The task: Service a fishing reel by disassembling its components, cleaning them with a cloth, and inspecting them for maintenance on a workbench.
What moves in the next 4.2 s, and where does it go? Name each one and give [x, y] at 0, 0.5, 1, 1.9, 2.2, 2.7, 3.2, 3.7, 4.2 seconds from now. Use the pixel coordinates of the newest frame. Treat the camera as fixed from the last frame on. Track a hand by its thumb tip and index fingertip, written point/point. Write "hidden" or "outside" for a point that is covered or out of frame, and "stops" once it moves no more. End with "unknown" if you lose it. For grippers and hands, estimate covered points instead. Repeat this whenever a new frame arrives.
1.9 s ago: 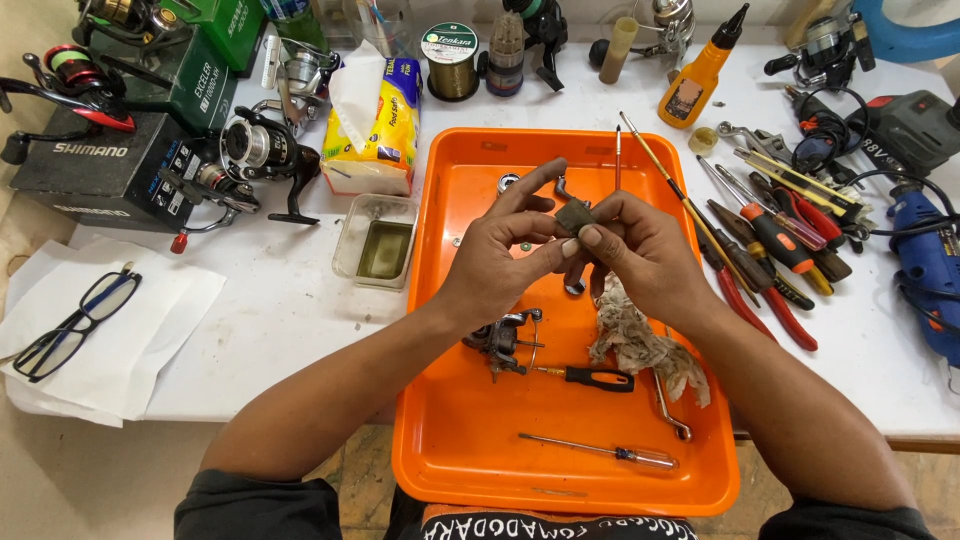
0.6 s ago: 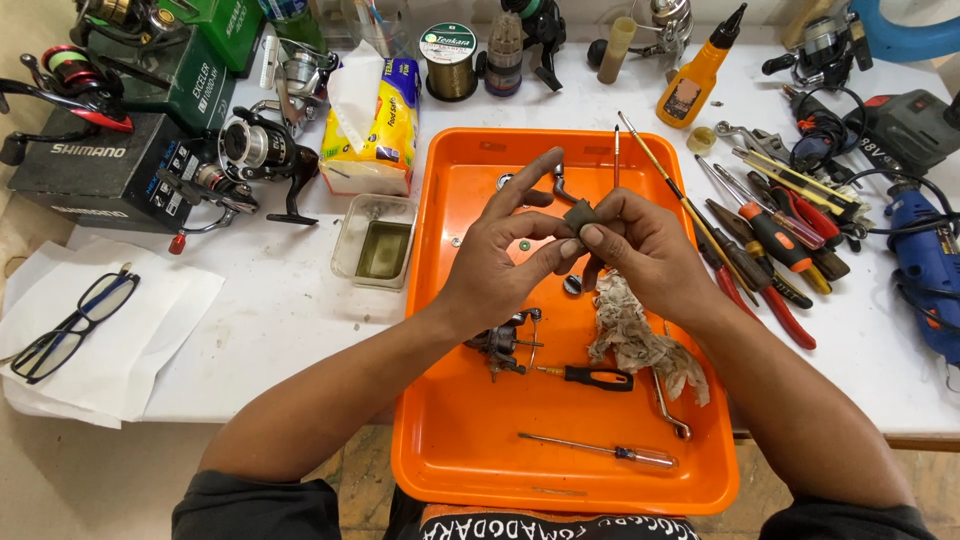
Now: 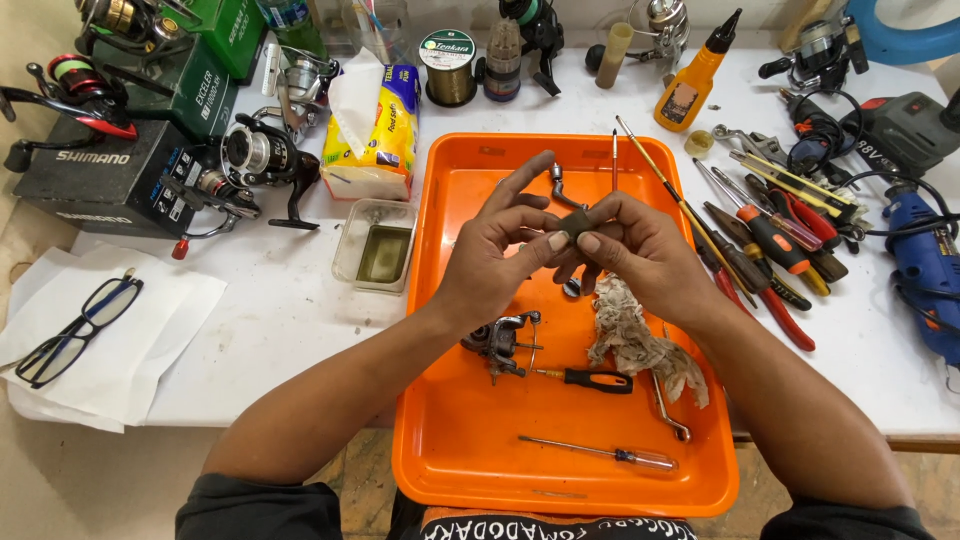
small dark sandpaper piece: [578, 224] [602, 208] [585, 228] [572, 226] [578, 225] [570, 229] stops
left hand: [564, 239]/[567, 233] [563, 237]/[562, 230] [572, 252]/[573, 244] [568, 248]/[571, 242] [564, 242]/[568, 236] [570, 249]/[578, 243] [569, 248]/[577, 242] [579, 256]/[589, 247] [575, 256]/[584, 249]
right hand: [581, 239]/[574, 236] [602, 222]/[598, 212] [582, 239]/[582, 232] [581, 233]/[570, 231] [582, 234]/[574, 231] [579, 231]/[579, 237] [580, 230]/[580, 236] [579, 232]/[576, 230] [579, 232]/[573, 227]

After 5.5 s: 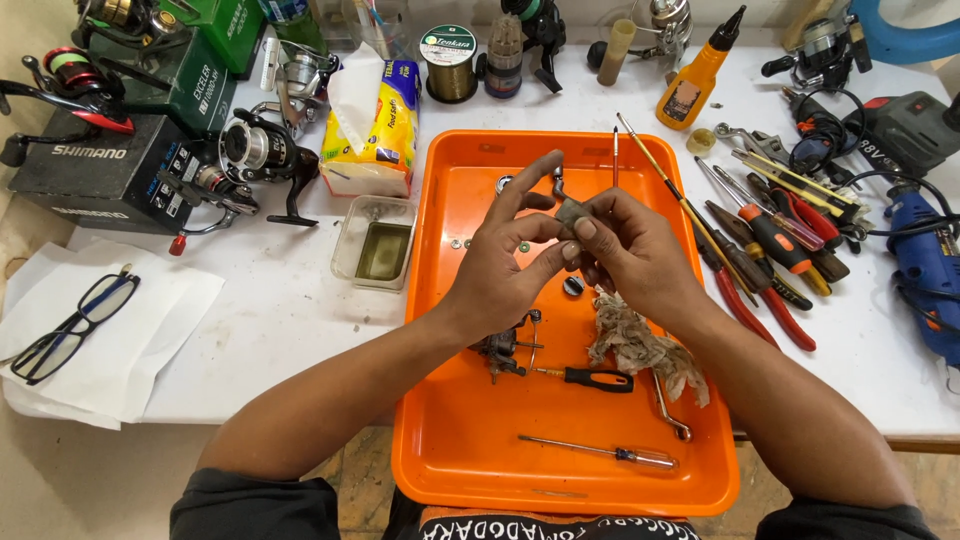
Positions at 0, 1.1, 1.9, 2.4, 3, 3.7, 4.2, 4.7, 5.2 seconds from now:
small dark sandpaper piece: [571, 214] [575, 213] [579, 213] [583, 205] [581, 206] [575, 211] [576, 216] [574, 218] [612, 191]
left hand: [575, 244]/[580, 248] [582, 246]/[586, 243] [584, 249]/[590, 239] [577, 239]/[585, 227] [580, 242]/[587, 230] [587, 247]/[596, 235] [593, 253]/[600, 241] [590, 259]/[599, 246] [580, 250]/[584, 247]
right hand: [588, 221]/[574, 229] [590, 218]/[570, 233] [590, 218]/[566, 232] [589, 219]/[562, 238] [588, 219]/[563, 239] [593, 215]/[556, 235] [590, 219]/[553, 230] [589, 217]/[557, 239] [615, 212]/[594, 207]

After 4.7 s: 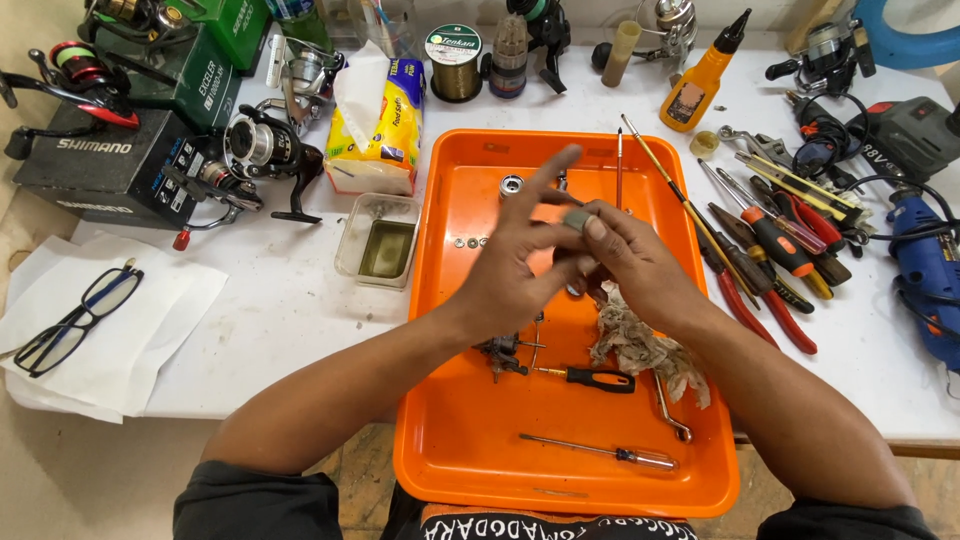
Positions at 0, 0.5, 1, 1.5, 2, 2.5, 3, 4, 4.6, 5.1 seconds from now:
small dark sandpaper piece: [578, 219] [616, 193] [626, 214] [597, 220] [579, 215] [580, 219] [585, 221] [581, 217] stops
left hand: [593, 260]/[602, 247] [583, 252]/[588, 248] [581, 251]/[585, 247] [575, 245]/[577, 243] [578, 250]/[583, 252] [575, 245]/[580, 245] stops
right hand: [592, 219]/[561, 240] [618, 213]/[598, 209] [608, 237]/[613, 229] [591, 238]/[587, 248] [596, 234]/[590, 232] [593, 235]/[583, 230] [588, 238]/[580, 230] [588, 239]/[580, 232] [587, 232]/[577, 231] [591, 231]/[585, 233]

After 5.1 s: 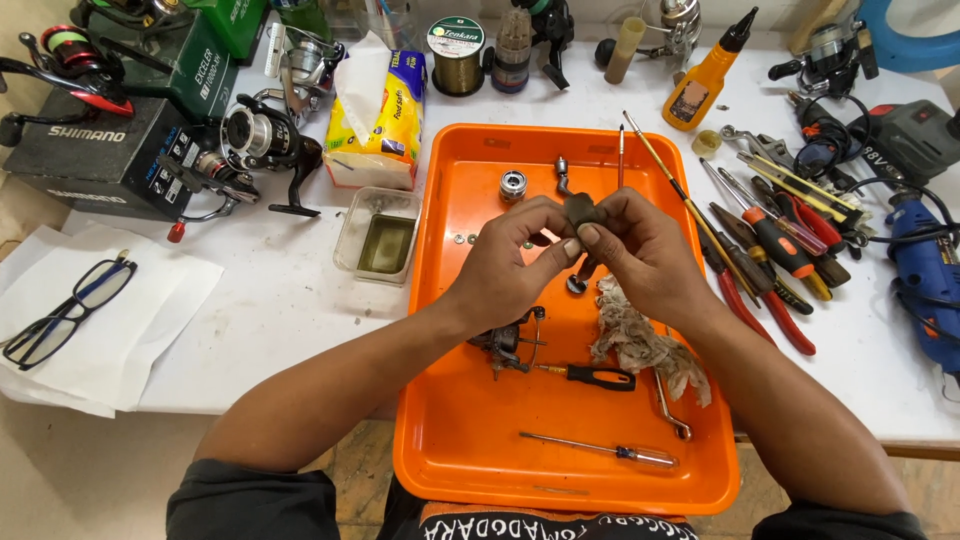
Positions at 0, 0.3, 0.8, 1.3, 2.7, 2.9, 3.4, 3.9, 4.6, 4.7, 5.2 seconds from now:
small dark sandpaper piece: [582, 212] [621, 188] [638, 194] [603, 226] [584, 217] [582, 219] [585, 224] [583, 222] [612, 210] [596, 219] [603, 208]
right hand: [595, 227]/[589, 229] [621, 206]/[615, 206] [626, 215]/[631, 185] [598, 236]/[585, 226] [589, 235]/[581, 224] [583, 235]/[577, 225] [587, 239]/[579, 223] [585, 234]/[576, 217] [606, 228]/[601, 222] [596, 234]/[592, 235] [605, 221]/[594, 226]

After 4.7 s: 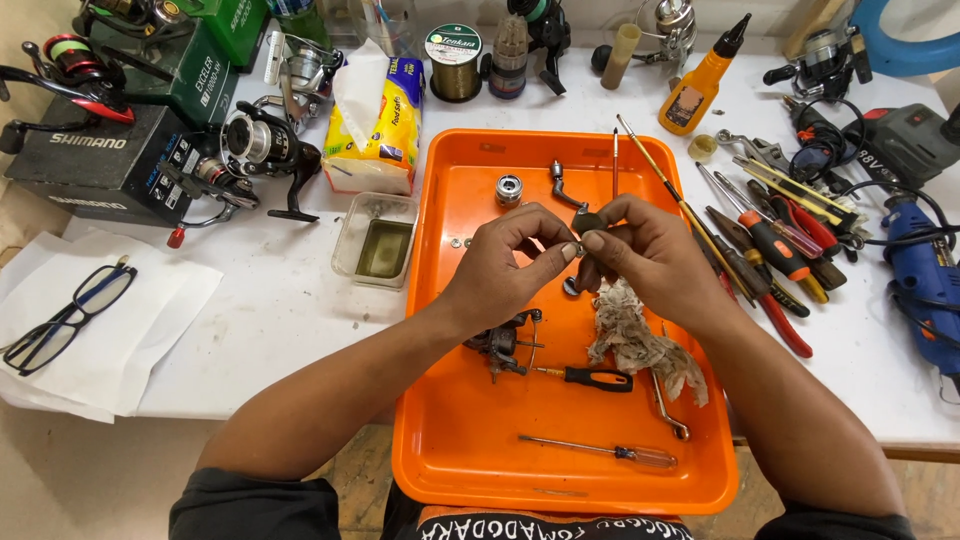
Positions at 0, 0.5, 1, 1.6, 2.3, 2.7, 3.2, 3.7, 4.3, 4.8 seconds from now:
small dark sandpaper piece: [590, 224] [596, 213] [571, 226] [573, 222] [577, 222] [575, 221] [574, 220] [571, 220] [568, 223] [580, 227]
left hand: [571, 246]/[571, 250] [570, 246]/[571, 248] [579, 254]/[582, 260] [579, 255]/[584, 265] [574, 249]/[577, 256] [582, 253]/[581, 266] [579, 251]/[575, 262] [583, 257]/[588, 267] [582, 257]/[583, 273] [573, 248]/[574, 260]
right hand: [590, 238]/[585, 240] [598, 226]/[587, 231] [585, 239]/[576, 233] [587, 235]/[577, 234] [585, 233]/[586, 234] [581, 235]/[582, 239] [590, 235]/[583, 235] [590, 235]/[584, 229] [590, 237]/[579, 215] [588, 238]/[571, 211]

